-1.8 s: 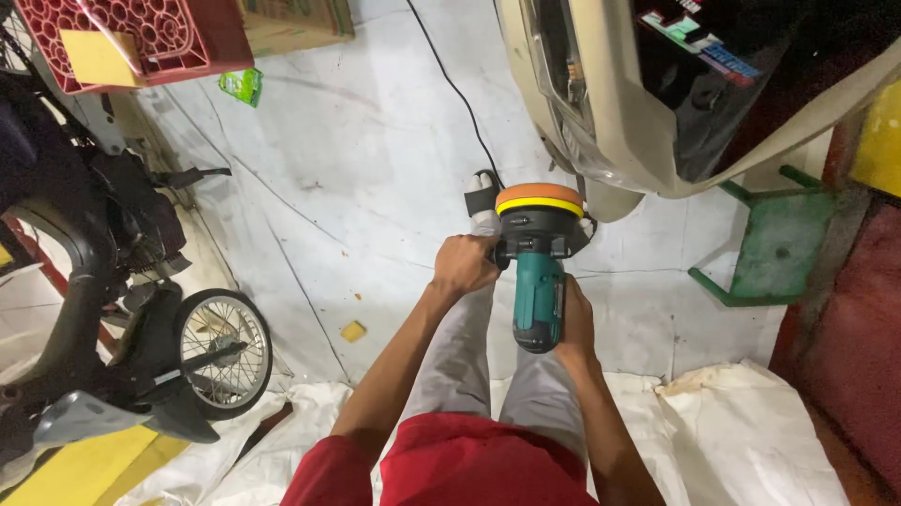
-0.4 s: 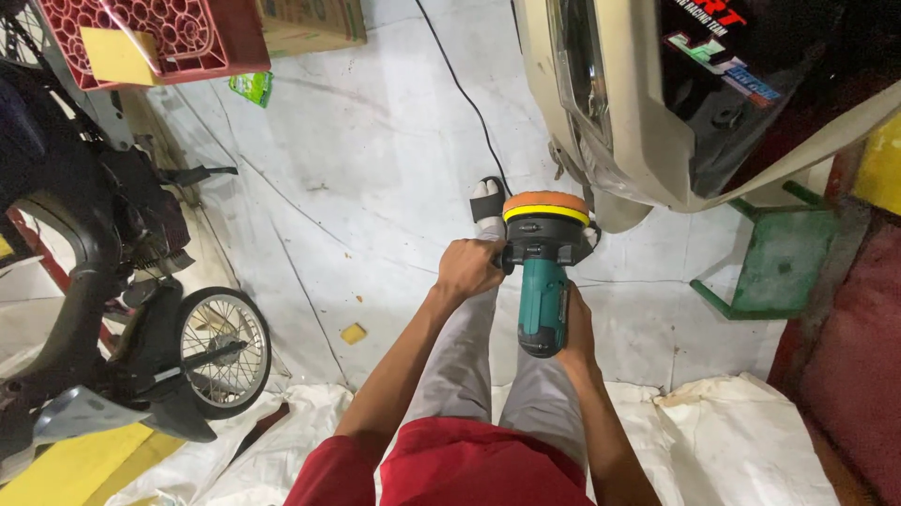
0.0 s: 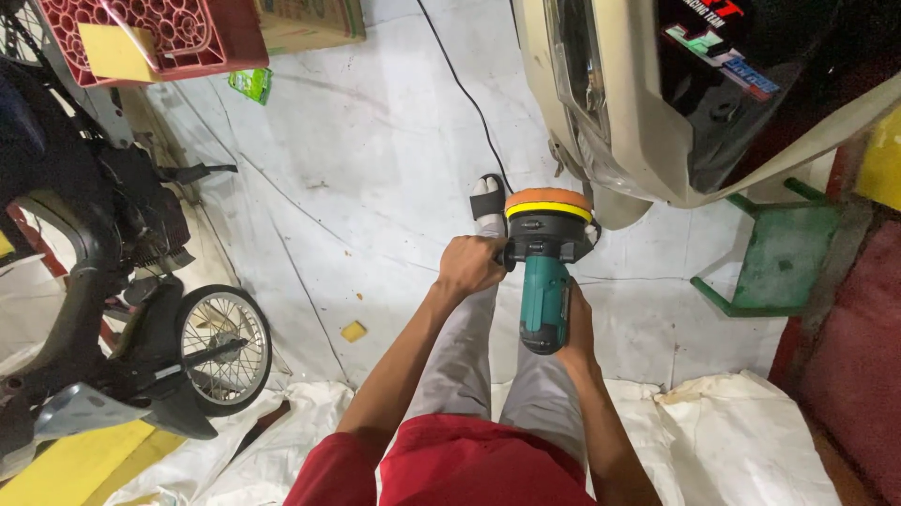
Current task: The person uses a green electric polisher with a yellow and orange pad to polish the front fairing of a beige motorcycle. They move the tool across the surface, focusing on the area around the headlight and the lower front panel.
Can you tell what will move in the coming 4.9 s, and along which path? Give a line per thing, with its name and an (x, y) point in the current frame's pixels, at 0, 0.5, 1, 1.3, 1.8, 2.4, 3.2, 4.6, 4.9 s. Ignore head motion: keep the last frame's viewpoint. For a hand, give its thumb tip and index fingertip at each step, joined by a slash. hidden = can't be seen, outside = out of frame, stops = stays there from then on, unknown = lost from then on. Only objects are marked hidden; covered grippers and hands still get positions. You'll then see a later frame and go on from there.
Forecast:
green electric polisher with orange pad: (545, 260) (545, 265) (566, 268) (583, 263) (639, 217) (644, 208) (640, 209) (673, 223) (655, 231)
left hand: (493, 266)/(502, 252) (500, 268)/(507, 253) (548, 286)/(536, 263) (636, 284)/(629, 270) (704, 328)/(689, 308) (702, 315)/(694, 301) (698, 313)/(683, 301) (728, 307)/(711, 299) (707, 328)/(692, 318)
right hand: (533, 307)/(546, 289) (536, 309)/(549, 291) (537, 300)/(533, 291) (524, 287)/(519, 284) (551, 258)/(527, 266) (558, 239)/(544, 229) (547, 234)/(543, 216) (584, 248)/(573, 241) (579, 269)/(570, 251)

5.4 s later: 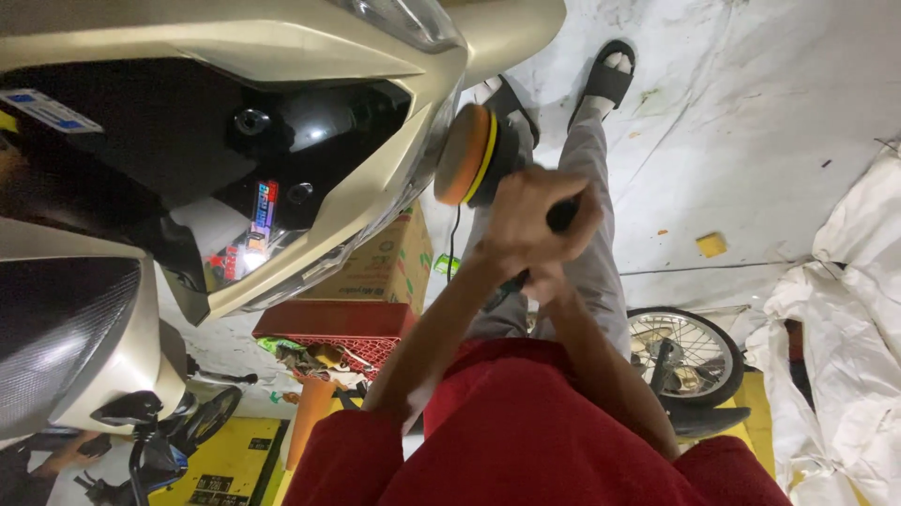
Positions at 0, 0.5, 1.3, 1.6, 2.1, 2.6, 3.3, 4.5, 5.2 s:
green electric polisher with orange pad: (498, 163) (507, 129) (502, 146) (530, 164) (498, 237) (540, 168) (478, 257) (502, 197) (471, 233)
left hand: (594, 197)/(573, 205) (594, 145)/(590, 157) (592, 180)/(583, 191) (573, 146)/(552, 162) (522, 263)/(508, 272) (538, 162)/(520, 179) (478, 290)/(466, 303) (467, 226)/(462, 246) (428, 267)/(432, 283)
right hand: (524, 241)/(517, 200) (534, 206)/(517, 217) (532, 206)/(520, 223) (529, 209)/(518, 224) (509, 288)/(506, 269) (520, 219)/(514, 223) (485, 323)/(476, 308) (510, 244)/(509, 252) (484, 279)/(486, 289)

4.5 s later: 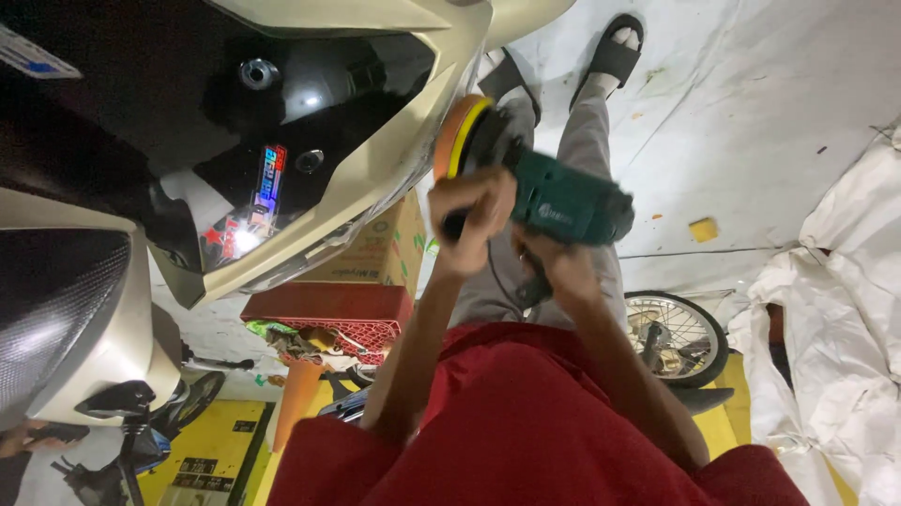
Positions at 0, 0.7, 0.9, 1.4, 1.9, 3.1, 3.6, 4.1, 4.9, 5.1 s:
green electric polisher with orange pad: (522, 174) (484, 212) (497, 189) (545, 138) (501, 229) (542, 155) (507, 230) (493, 228) (566, 144) (573, 136)
left hand: (493, 199)/(481, 222) (445, 243)/(445, 261) (460, 220)/(456, 241) (512, 134)/(496, 165) (468, 256)/(466, 270) (500, 151)/(505, 171) (502, 272)/(490, 274) (474, 277)/(467, 280) (547, 144)/(536, 154) (562, 121)/(562, 122)
right hand: (523, 225)/(521, 233) (492, 261)/(493, 272) (502, 241)/(500, 248) (533, 191)/(532, 197) (510, 275)/(510, 281) (525, 206)/(522, 213) (502, 293)/(503, 274) (485, 294)/(481, 272) (525, 202)/(522, 188) (542, 176)/(531, 182)

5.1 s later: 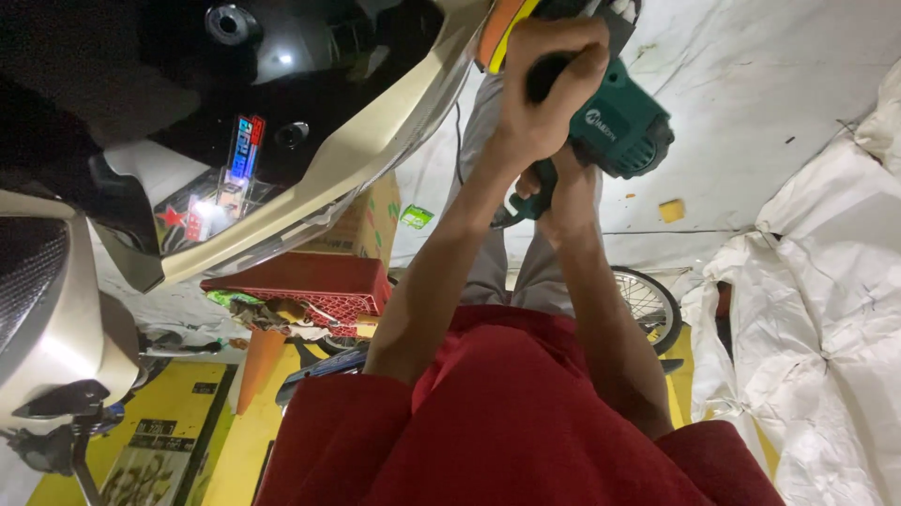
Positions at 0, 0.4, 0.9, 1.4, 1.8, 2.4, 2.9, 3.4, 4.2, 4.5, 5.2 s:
green electric polisher with orange pad: (594, 87) (521, 145) (460, 210) (484, 180) (517, 121) (522, 108) (567, 77) (592, 55) (573, 92) (554, 108) (575, 66)
left hand: (594, 63)/(590, 66) (526, 186)/(510, 189) (458, 263)/(453, 275) (470, 236)/(466, 244) (490, 142)/(482, 168) (499, 164)/(486, 174) (530, 94)/(526, 115) (561, 104)/(550, 121) (559, 87)/(549, 114) (547, 151)/(531, 169) (554, 100)/(531, 131)
right hand: (549, 138)/(535, 144) (517, 209)/(514, 197) (463, 261)/(467, 269) (479, 246)/(476, 238) (500, 183)/(497, 181) (516, 165)/(521, 157) (553, 130)/(561, 136) (561, 133)/(564, 125) (547, 153)/(549, 158) (545, 171)/(547, 175) (557, 138)/(559, 138)

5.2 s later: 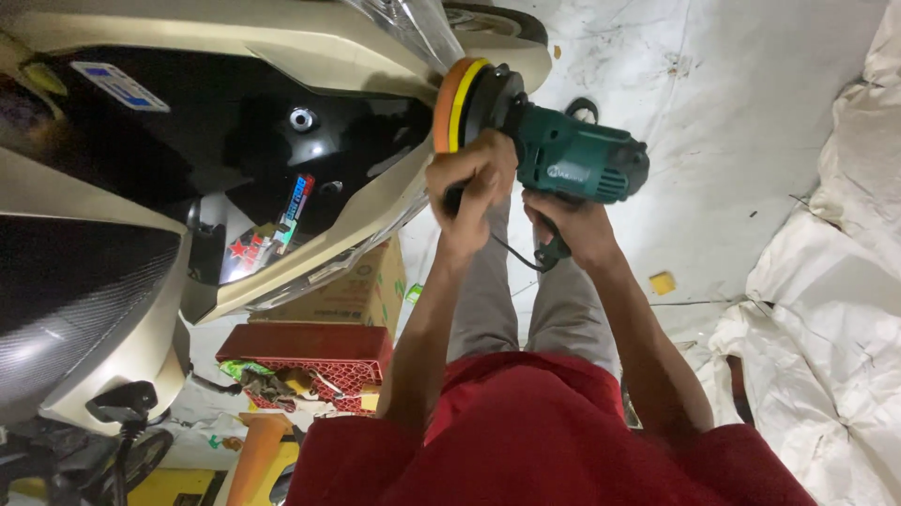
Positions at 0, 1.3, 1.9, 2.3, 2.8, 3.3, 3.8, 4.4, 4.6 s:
green electric polisher with orange pad: (527, 138) (519, 133) (515, 141) (529, 137) (544, 149) (487, 205) (341, 355) (241, 478) outside
left hand: (493, 169)/(487, 192) (464, 187)/(471, 198) (480, 187)/(490, 193) (484, 173)/(493, 176) (465, 181)/(481, 193) (400, 299)/(423, 298) outside/(275, 491) outside outside
right hand: (530, 192)/(533, 193) (525, 197)/(531, 189) (526, 198)/(529, 189) (536, 203)/(542, 199) (548, 205)/(555, 196) (513, 262)/(518, 258) (404, 378)/(405, 362) (358, 479)/(359, 477) outside

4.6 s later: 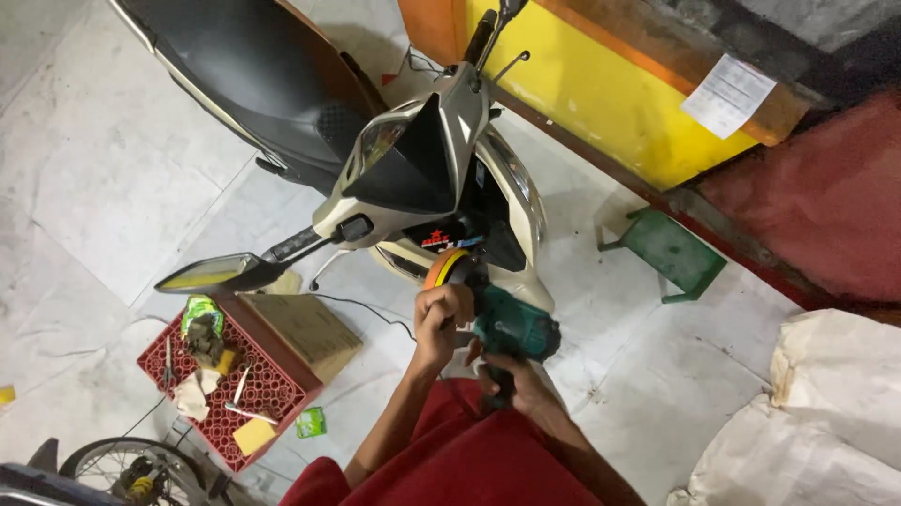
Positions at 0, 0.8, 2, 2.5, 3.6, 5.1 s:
green electric polisher with orange pad: (487, 302) (517, 264) (477, 236) (468, 229) (478, 203) (467, 207)
left hand: (444, 307)/(450, 322) (466, 302)/(466, 277) (448, 259)/(441, 259) (436, 248)/(429, 244) (440, 227)/(427, 219) (445, 231)/(435, 233)
right hand: (489, 355)/(474, 349) (524, 312)/(530, 310) (489, 288)/(494, 283) (463, 275)/(467, 268) (489, 259)/(493, 253) (482, 242)/(485, 237)

